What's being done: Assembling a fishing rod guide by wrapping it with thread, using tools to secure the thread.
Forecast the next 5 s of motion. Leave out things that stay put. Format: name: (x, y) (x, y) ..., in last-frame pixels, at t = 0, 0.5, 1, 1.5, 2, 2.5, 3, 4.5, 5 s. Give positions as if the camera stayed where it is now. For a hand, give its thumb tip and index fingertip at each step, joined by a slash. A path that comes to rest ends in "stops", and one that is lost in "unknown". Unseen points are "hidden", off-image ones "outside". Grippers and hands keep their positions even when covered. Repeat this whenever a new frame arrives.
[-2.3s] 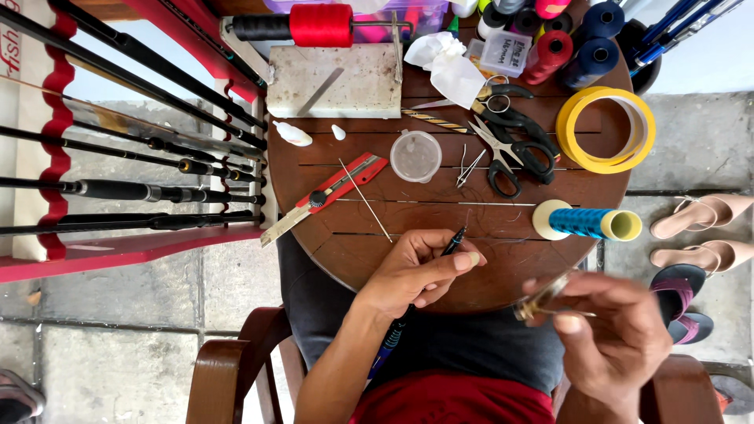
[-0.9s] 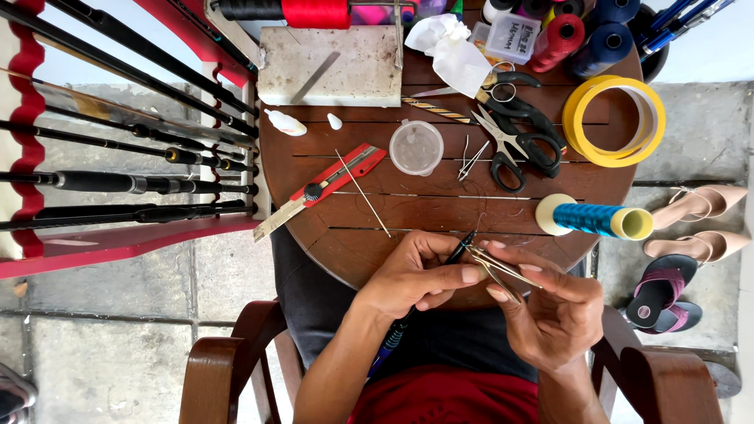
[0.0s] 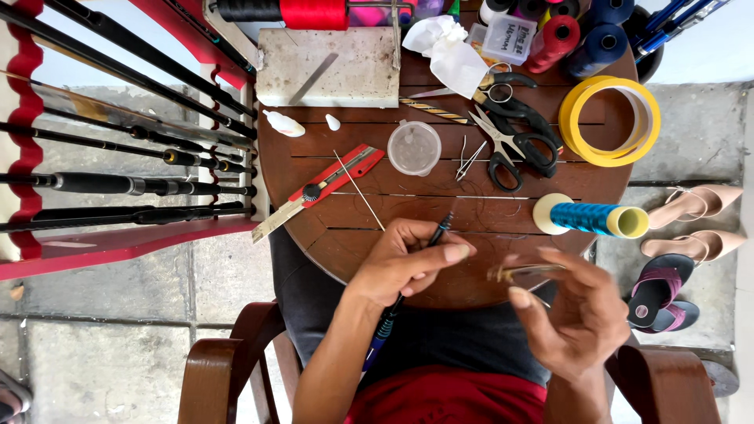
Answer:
black and blue fishing rod section: (435, 238) (419, 231) (415, 228) (433, 226) (438, 234) (433, 257) (440, 240) (439, 253) (439, 252)
metal nail clipper: (524, 273) (475, 262) stops
strand of wrapping thread: hidden (463, 233) (449, 240) (463, 229) (448, 219) (468, 192) (466, 233) (473, 238) (471, 238)
left hand: (460, 252)/(470, 252) (445, 236)/(453, 236) (441, 232)/(448, 236) (446, 239)/(444, 235) (454, 245)/(454, 233) (432, 274)/(388, 298) (452, 245)/(449, 230) (454, 245)/(450, 219) (452, 245)/(451, 222)
right hand: (513, 289)/(547, 255) (465, 259)/(489, 269) (451, 253)/(447, 246) (483, 240)/(484, 236) (443, 224)/(442, 222) (485, 198)/(480, 197) (481, 251)/(483, 244) (480, 247)/(486, 251) (479, 249)/(485, 253)

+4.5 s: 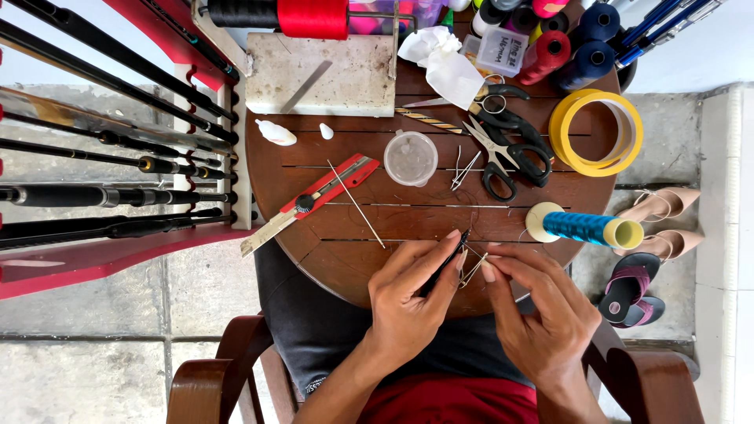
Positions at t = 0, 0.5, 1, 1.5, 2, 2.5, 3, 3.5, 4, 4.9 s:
black and blue fishing rod section: (444, 267) (444, 267) (456, 256) (459, 264) (453, 258) (466, 226) (460, 224) (419, 217) (390, 203) (392, 206)
long thin metal needle: (356, 204) (356, 204) (356, 204) (356, 204) (356, 204) (356, 204) (342, 172) (403, 135) (458, 196) (454, 207)
left hand: (458, 259)/(456, 234) (456, 259)/(456, 237) (461, 268)/(460, 246) (464, 281)/(463, 251) (463, 271)/(462, 243) (456, 246)/(464, 218) (435, 236)/(436, 214) (426, 224)/(423, 202) (400, 212)/(391, 189) (401, 215)/(393, 192)
right hand: (486, 261)/(493, 266) (485, 263)/(491, 268) (490, 256)/(495, 258) (478, 267)/(480, 264) (462, 276)/(462, 274) (404, 265)/(410, 253) (367, 207)/(363, 206) (393, 160)/(403, 161) (456, 193)/(455, 192) (456, 210)/(463, 210)

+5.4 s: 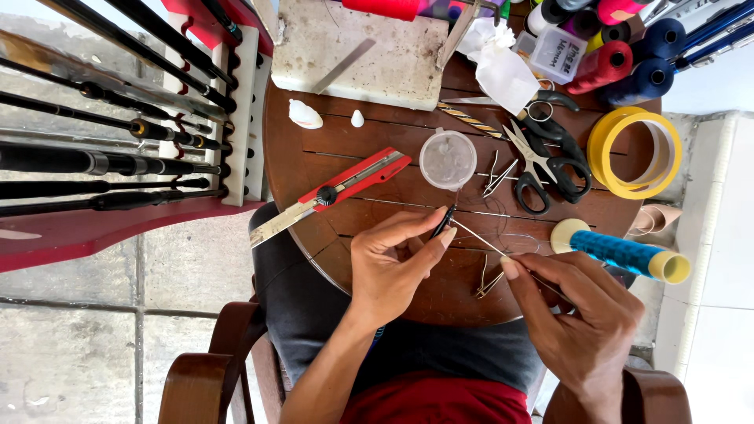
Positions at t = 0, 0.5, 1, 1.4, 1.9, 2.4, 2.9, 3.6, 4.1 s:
black and blue fishing rod section: (441, 226) (440, 228) (463, 234) (481, 238) (468, 249) (469, 254) (463, 257) (482, 255) (480, 260)
metal nail clipper: (488, 280) (488, 280) (488, 280) (488, 280) (488, 280) (489, 284) (517, 327) (563, 305) (521, 218)
long thin metal needle: (507, 257) (526, 256) (362, 189) (344, 182) (361, 204) stops
strand of wrapping thread: (501, 236) (500, 236) (506, 240) (510, 243) (516, 246) (520, 250) (527, 239) (526, 247) hidden
left hand: (450, 237)/(446, 214) (451, 238)/(446, 213) (454, 241)/(446, 264) (455, 249)/(451, 261) (479, 260)/(477, 232) (482, 260)/(477, 232) (479, 260)/(471, 221) (476, 251)/(471, 283) (466, 270)/(485, 247)
right hand: (505, 262)/(517, 263) (528, 261)/(541, 269) (371, 211)/(386, 225) (366, 210)/(370, 211) (538, 278)/(546, 295) (480, 277)/(497, 270) (516, 337)/(518, 343) (566, 324)/(567, 319) (518, 261)/(547, 139)

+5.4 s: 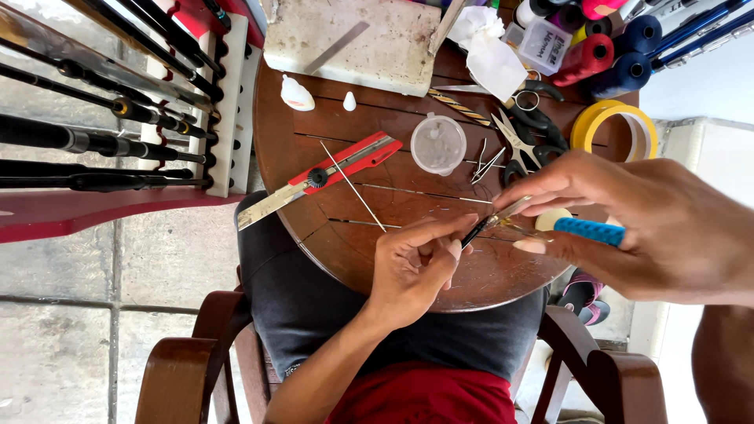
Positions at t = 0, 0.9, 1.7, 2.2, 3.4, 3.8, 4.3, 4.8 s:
metal nail clipper: (510, 219) (502, 229) (515, 206) hidden (489, 269) stops
left hand: (457, 245)/(474, 218) (471, 253)/(478, 222) (475, 251)/(471, 203) (472, 238)/(471, 209) (478, 249)/(480, 221) (476, 254)/(479, 223) (469, 252)/(454, 242) (466, 248)/(456, 239)
right hand: (537, 255)/(514, 197) (521, 258)/(494, 210) (531, 240)/(522, 180) (468, 259)/(476, 254) (526, 258)/(528, 263) (531, 256)/(530, 260) (538, 255)/(536, 261) (539, 261)/(538, 268)

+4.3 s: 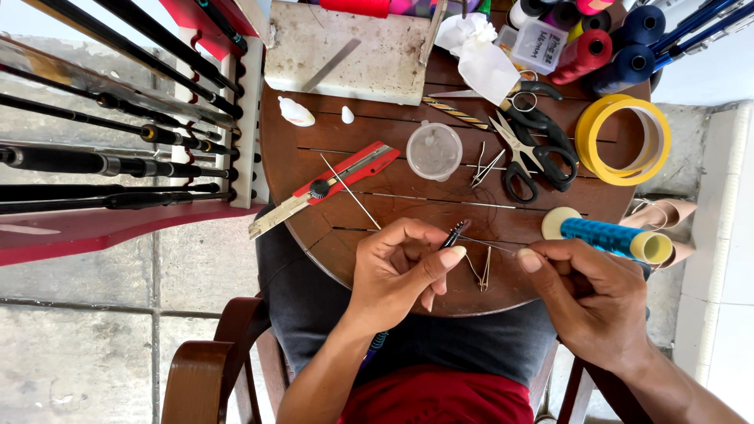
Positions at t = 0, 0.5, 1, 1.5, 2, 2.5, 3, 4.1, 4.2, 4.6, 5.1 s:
black and blue fishing rod section: (449, 241) (451, 237) (456, 248) (465, 245) (465, 243) (454, 239) (459, 237) (466, 242) (467, 242) (476, 241) (477, 244)
left hand: (456, 257)/(442, 248) (454, 253)/(445, 245) (465, 268)/(456, 248) (460, 261)/(455, 254) (458, 260)/(455, 253) (463, 256)/(446, 245) (468, 256)/(450, 243) (466, 255)/(456, 246) (466, 256)/(459, 249) (465, 249)/(481, 250) (465, 254)/(481, 255)
right hand: (528, 258)/(527, 265) (527, 264)/(528, 271) (527, 262)/(527, 269) (526, 265)/(526, 267) (523, 271)/(525, 271) (522, 263)/(520, 263) (519, 254)/(522, 254) (519, 259)/(516, 247) stops

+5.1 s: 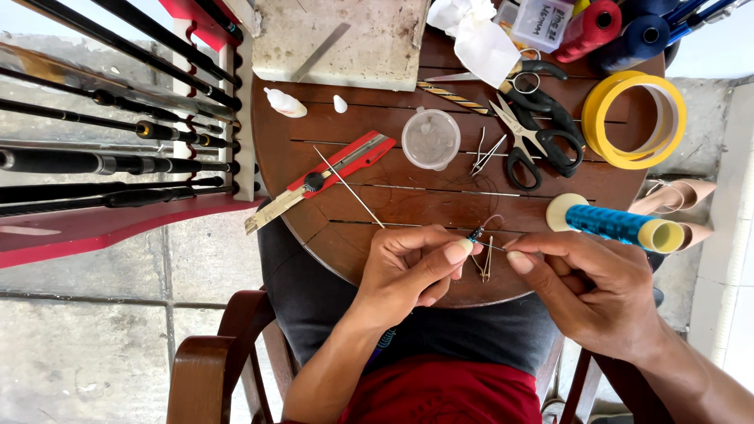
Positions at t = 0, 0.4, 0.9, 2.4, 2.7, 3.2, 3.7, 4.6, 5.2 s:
black and blue fishing rod section: (472, 238) (473, 238) (472, 238) (471, 243) (471, 243) (487, 246) (484, 249) (460, 227) (467, 202)
long thin metal needle: (349, 187) (349, 187) (349, 187) (349, 187) (349, 187) (349, 187) (349, 187) (349, 187) (332, 185)
left hand: (459, 249)/(477, 249) (459, 248)/(476, 249) (461, 247)/(475, 250) (475, 258)/(465, 248) (476, 262)/(462, 249) (474, 256)/(493, 260) (484, 264)/(485, 258) (483, 232)/(476, 238) (483, 206)/(478, 202)
right hand: (518, 260)/(514, 245) (515, 259)/(512, 247) (515, 260)/(512, 247) (513, 267)/(510, 249) (516, 267)/(513, 253) (515, 266)/(512, 248) (515, 265)/(513, 251) (497, 251)/(501, 215) (360, 210)/(363, 197)

